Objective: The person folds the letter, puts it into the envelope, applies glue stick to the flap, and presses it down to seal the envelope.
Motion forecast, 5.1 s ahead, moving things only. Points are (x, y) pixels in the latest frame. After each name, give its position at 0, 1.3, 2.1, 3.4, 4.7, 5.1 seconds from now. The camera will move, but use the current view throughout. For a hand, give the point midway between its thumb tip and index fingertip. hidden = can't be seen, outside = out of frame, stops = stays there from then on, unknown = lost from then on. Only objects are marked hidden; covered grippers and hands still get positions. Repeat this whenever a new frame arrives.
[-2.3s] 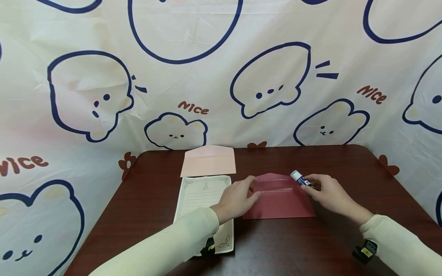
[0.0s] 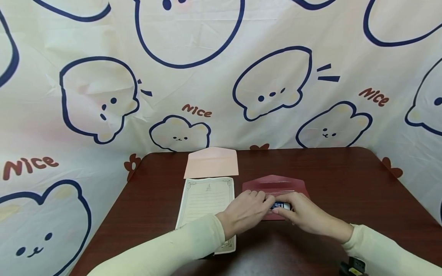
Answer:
blue and white glue stick: (278, 205) (279, 197) (280, 197) (279, 195) (265, 185) (266, 183)
translucent glue stick cap: hidden (245, 169) (243, 195) hidden hidden hidden
left hand: (267, 205) (242, 179) (242, 195) (241, 195) (258, 183) (259, 182)
right hand: (266, 208) (274, 199) (276, 199) (274, 198) (270, 192) (271, 190)

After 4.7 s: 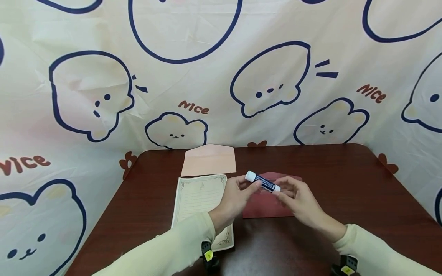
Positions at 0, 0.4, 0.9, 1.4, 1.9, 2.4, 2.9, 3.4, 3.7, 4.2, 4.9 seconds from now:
blue and white glue stick: (263, 182) (265, 181) (265, 182) (265, 183) (269, 184) (280, 176) (276, 176) (265, 181) (261, 183) stops
left hand: (256, 181) (258, 180) (258, 180) (258, 181) (264, 186) (253, 216) (254, 219) (253, 221) (252, 221) stops
right hand: (269, 190) (269, 188) (272, 189) (272, 193) (271, 183) (281, 172) (272, 173) (257, 180) (253, 182) (251, 186) (253, 186)

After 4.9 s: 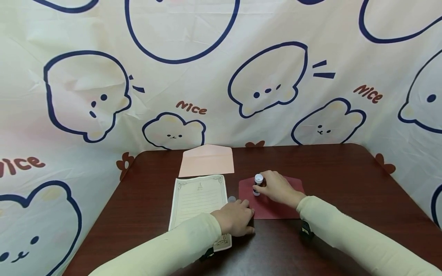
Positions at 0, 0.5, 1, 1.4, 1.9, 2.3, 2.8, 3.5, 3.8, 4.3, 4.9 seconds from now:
blue and white glue stick: (258, 185) (266, 185) (275, 185) (283, 184) (293, 184) (289, 183) (265, 182) (258, 185) (265, 185) (275, 185) (286, 185)
right hand: (251, 187) (259, 186) (267, 187) (275, 187) (285, 186) (281, 184) (258, 183) (251, 187) (258, 187) (268, 188) (278, 187)

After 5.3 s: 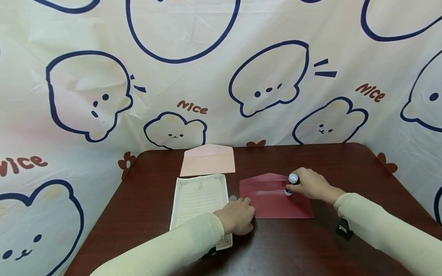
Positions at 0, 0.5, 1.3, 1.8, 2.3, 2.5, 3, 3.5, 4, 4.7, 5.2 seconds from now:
blue and white glue stick: (291, 184) (288, 182) (284, 177) (271, 179) (264, 180) (261, 180) (260, 180) (260, 181) (262, 184) (268, 188) (267, 190)
left hand: (245, 222) (245, 222) (247, 220) (257, 197) (257, 174) (255, 173) (254, 173) (253, 174) (256, 177) (238, 187) (232, 199)
right hand: (283, 187) (280, 182) (280, 176) (270, 179) (262, 182) (263, 187) (263, 190) (262, 193) (260, 194) (266, 198) (265, 199)

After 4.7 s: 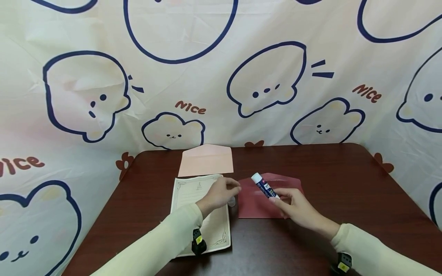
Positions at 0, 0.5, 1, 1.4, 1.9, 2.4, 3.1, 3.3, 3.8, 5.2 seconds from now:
blue and white glue stick: (266, 188) (265, 190) (265, 188) (264, 187) (261, 191) (259, 198) (255, 199) (256, 199) (255, 199) (268, 201)
translucent glue stick cap: (231, 202) (232, 199) (239, 188) (240, 183) (242, 186) (241, 195) (241, 197) (241, 196) (241, 197) (256, 197)
left hand: (236, 187) (230, 200) (236, 186) (236, 181) (238, 185) (238, 196) (237, 198) (238, 197) (239, 199) (244, 194)
right hand: (264, 198) (262, 200) (263, 199) (263, 195) (261, 196) (259, 200) (254, 202) (254, 202) (253, 202) (263, 204)

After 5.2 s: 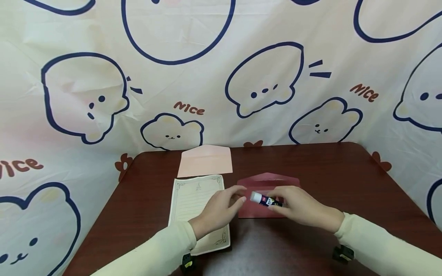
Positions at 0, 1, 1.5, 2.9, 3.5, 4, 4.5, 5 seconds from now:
blue and white glue stick: (267, 201) (286, 193) (300, 188) (333, 179) (339, 178) stops
translucent glue stick cap: (255, 197) (276, 187) (291, 180) (326, 169) (333, 169) stops
left hand: (243, 194) (249, 209) (251, 213) (263, 224) (266, 226) (266, 226) (265, 226) (261, 215)
right hand: (262, 204) (282, 196) (295, 191) (330, 182) (338, 180) (337, 181) (338, 180) (333, 170)

